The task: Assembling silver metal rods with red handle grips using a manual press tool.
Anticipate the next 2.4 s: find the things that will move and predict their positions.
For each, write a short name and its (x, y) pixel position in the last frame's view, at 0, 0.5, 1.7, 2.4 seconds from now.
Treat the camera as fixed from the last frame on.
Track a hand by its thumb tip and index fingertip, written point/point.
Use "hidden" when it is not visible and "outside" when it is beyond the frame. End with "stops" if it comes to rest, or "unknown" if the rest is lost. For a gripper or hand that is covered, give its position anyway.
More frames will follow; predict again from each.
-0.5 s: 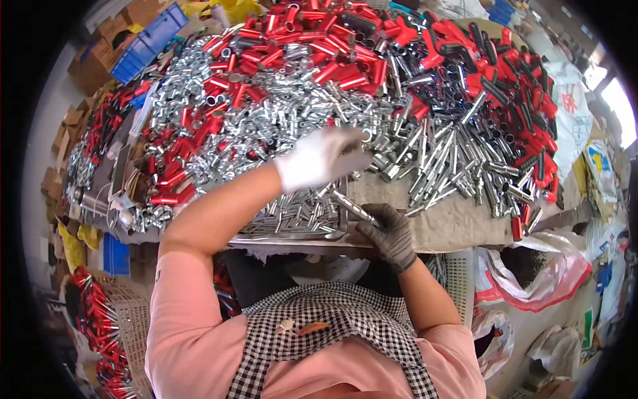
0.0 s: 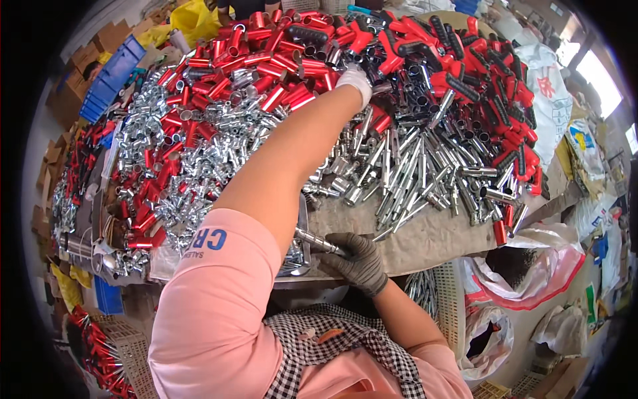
silver metal rod: (321, 243) (326, 233) (304, 322) (324, 292)
chrome socket tube: hidden (320, 87) (270, 319) (294, 283)
left hand: (353, 96)/(357, 88) (327, 85)/(315, 77) (243, 310)/(256, 312) (249, 238)/(258, 222)
right hand: (323, 260)/(326, 240) (329, 252)/(332, 232) (292, 335)/(292, 305) (311, 304)/(311, 283)

